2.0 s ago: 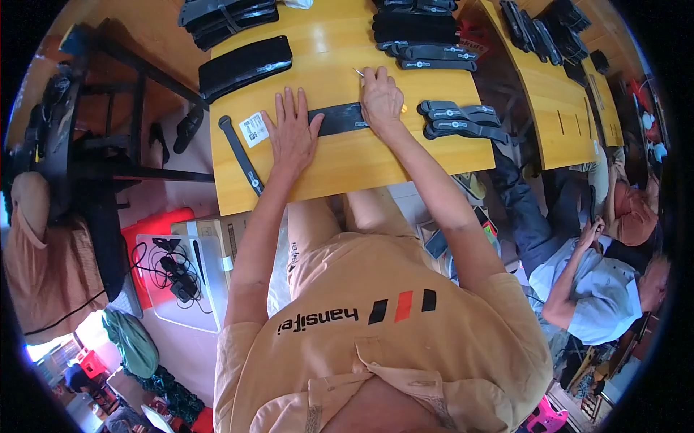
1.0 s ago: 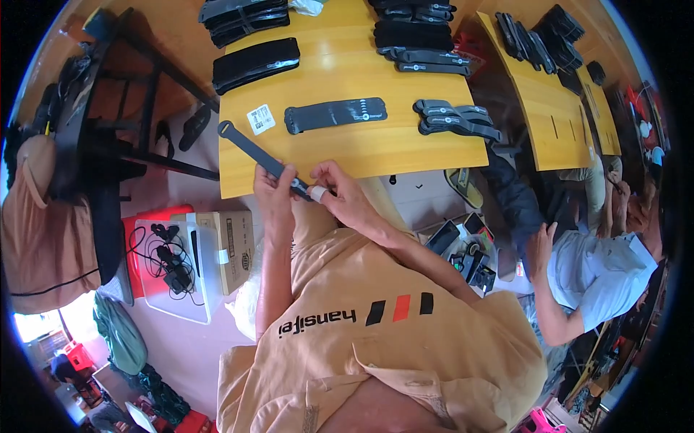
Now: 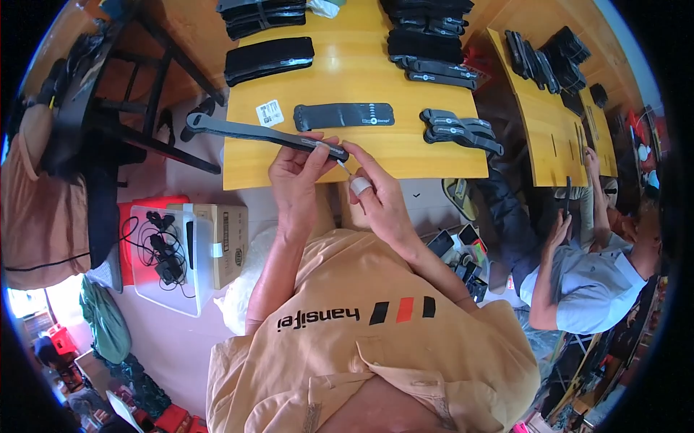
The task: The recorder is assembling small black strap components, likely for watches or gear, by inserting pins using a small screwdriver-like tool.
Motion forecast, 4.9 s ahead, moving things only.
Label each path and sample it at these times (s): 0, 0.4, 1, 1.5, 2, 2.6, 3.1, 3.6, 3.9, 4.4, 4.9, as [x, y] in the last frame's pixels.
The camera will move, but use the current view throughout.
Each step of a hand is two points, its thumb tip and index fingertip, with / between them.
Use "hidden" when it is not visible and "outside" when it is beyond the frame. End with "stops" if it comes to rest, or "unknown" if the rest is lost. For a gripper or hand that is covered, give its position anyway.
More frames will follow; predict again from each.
small yellow-handled screwdriver tool: [351, 176] [351, 175] [355, 203] [350, 165] hidden hidden [342, 167] [352, 210] [350, 201] [347, 186] [343, 172]
thin stack of black straps: [269, 135] [265, 139] [303, 217] [311, 222] [316, 220] [314, 216] [311, 216] [269, 177] [289, 201] [286, 193] [253, 151]
left hand: [322, 146]/[319, 134] [323, 148]/[318, 135] [335, 167]/[328, 154] [340, 167]/[329, 152] [333, 163]/[328, 152] [328, 162]/[326, 147] [331, 164]/[329, 151] [328, 164]/[320, 149] [328, 167]/[327, 154] [328, 166]/[323, 152] [312, 153]/[314, 145]
right hand: [360, 180]/[348, 146] [359, 182]/[346, 145] [351, 181]/[345, 149] [348, 173]/[349, 137] [351, 170]/[343, 136] [345, 165]/[338, 131] [351, 175]/[336, 145] [345, 178]/[330, 152] [355, 171]/[345, 139] [351, 171]/[340, 145] [347, 178]/[334, 150]

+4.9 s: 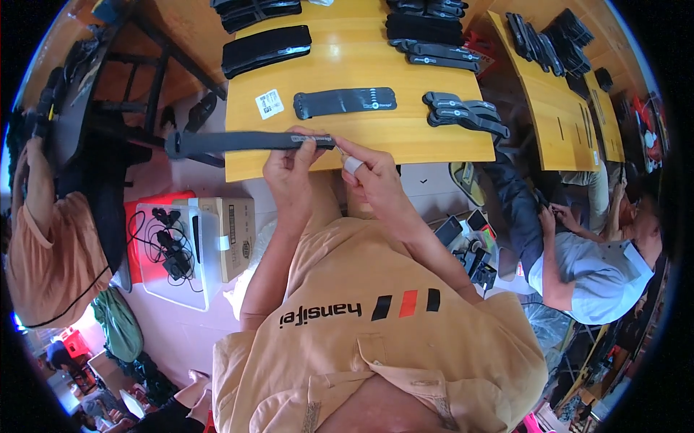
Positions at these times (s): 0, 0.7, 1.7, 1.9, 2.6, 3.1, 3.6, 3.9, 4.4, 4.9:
small yellow-handled screwdriver tool: [345, 158] hidden hidden hidden [378, 184] [396, 195] [391, 189] [530, 153] hidden hidden
thin stack of black straps: [252, 141] [278, 131] [292, 139] [299, 134] [329, 134] [364, 161] [360, 175] [264, 163] [247, 132] [249, 127]
black strap with white logo: hidden hidden hidden hidden hidden hidden [375, 167] [514, 87] [451, 88] [405, 90]
left hand: [311, 140]/[313, 131] [308, 144]/[316, 141] [337, 164]/[334, 166] [345, 172]/[340, 187] [348, 181]/[346, 198] [355, 189]/[347, 219] [349, 169]/[340, 199] [200, 181]/[198, 203] [239, 161]/[254, 174] [261, 169]/[274, 191]
right hand: [349, 164]/[334, 136] [356, 175]/[333, 152] [373, 179]/[349, 160] [370, 188]/[345, 168] [354, 194]/[361, 192] [387, 186]/[395, 203] [387, 152]/[388, 171] [561, 119]/[557, 135] [479, 129]/[477, 132] [464, 126]/[459, 102]

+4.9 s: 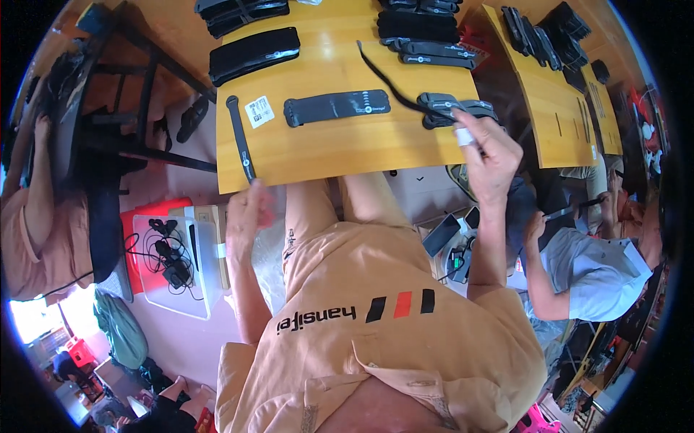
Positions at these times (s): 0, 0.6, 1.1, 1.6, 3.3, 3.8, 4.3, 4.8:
small yellow-handled screwdriver tool: hidden hidden [409, 126] [403, 110] [403, 110] [403, 110] [400, 109] [402, 104]
black strap with white logo: [401, 97] [310, 171] [332, 138] [335, 124] stops
left hand: [255, 180]/[269, 200] [329, 148]/[351, 149] [286, 135]/[289, 132] [291, 123]/[290, 121] [291, 122]/[288, 124] stops
right hand: [463, 134]/[459, 111] [374, 168]/[371, 160] [390, 130]/[388, 129] [388, 115]/[389, 113] stops

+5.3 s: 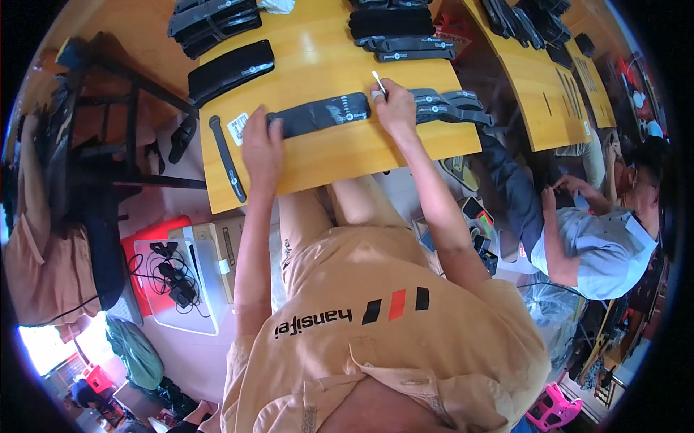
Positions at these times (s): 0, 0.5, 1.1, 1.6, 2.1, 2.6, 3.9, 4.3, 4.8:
small yellow-handled screwdriver tool: [381, 86] [375, 93] [358, 134] [336, 191] [341, 173] [339, 174] [358, 195] [360, 197] [352, 191]
thin stack of black straps: [227, 158] [227, 158] [227, 164] [245, 150] [254, 139] [251, 137] [247, 149] [242, 160] [247, 172]
left hand: [276, 122]/[261, 110] [311, 131]/[285, 102] [242, 177]/[232, 173] [277, 163]/[284, 153] [289, 148]/[296, 139] [298, 146]/[298, 134] [298, 153]/[299, 137] [303, 157]/[299, 140] [311, 156]/[307, 144]
right hand: [376, 93]/[376, 91] [362, 86]/[362, 82] [349, 121]/[347, 114] [312, 171]/[307, 166] [346, 174]/[328, 150] [345, 176]/[327, 148] [348, 179]/[331, 144] [346, 173]/[331, 144] [343, 175]/[328, 147]

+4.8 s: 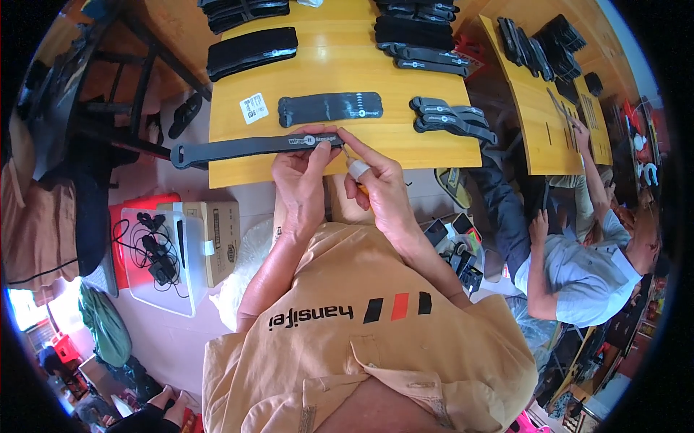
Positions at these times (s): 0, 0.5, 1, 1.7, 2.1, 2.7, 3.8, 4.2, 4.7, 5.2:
small yellow-handled screwdriver tool: [359, 181] [351, 167] [349, 163] [337, 153] [347, 157] hidden [380, 207] [370, 182] [378, 202] [381, 169]
thin stack of black straps: [258, 146] [265, 157] [265, 163] [261, 184] [260, 145] [278, 142] [314, 133] [328, 138] [348, 167] [359, 151]
left hand: [326, 140]/[324, 127] [327, 141]/[320, 131] [325, 142]/[318, 133] [319, 141]/[313, 135] [314, 141]/[312, 134] [321, 153]/[322, 149] [335, 166]/[333, 189] [337, 172]/[328, 198] [346, 196]/[328, 221] [366, 168]/[356, 195]
right hand: [352, 164]/[342, 135] [350, 167]/[341, 136] [350, 162]/[345, 130] [342, 160]/[332, 130] [356, 163]/[337, 138] [361, 177]/[333, 155] [361, 172]/[341, 164] [349, 187]/[353, 184] [373, 186]/[374, 209] [375, 176]/[379, 189]

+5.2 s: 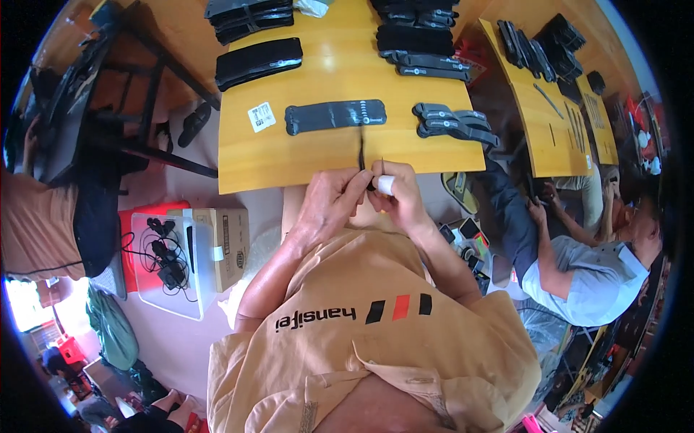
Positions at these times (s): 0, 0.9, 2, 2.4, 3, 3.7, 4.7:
small yellow-handled screwdriver tool: [383, 173] [503, 145] [507, 145] [414, 171] [403, 129] [400, 121] [398, 119]
thin stack of black straps: [362, 157] [316, 149] [246, 141] stops
black strap with white logo: hidden [451, 122] [431, 112] [348, 187] [335, 138] [336, 132] [336, 131]
left hand: [369, 173]/[360, 200] [246, 156]/[236, 178] [233, 170]/[228, 172] [352, 196]/[357, 187] [292, 144]/[294, 148] [294, 131]/[289, 131] [294, 131]/[288, 133]
right hand: [377, 180]/[382, 193] [517, 107]/[513, 120] [492, 125]/[484, 115] [398, 179]/[380, 168] [386, 136]/[384, 133] [383, 127]/[385, 124] [383, 126]/[385, 122]

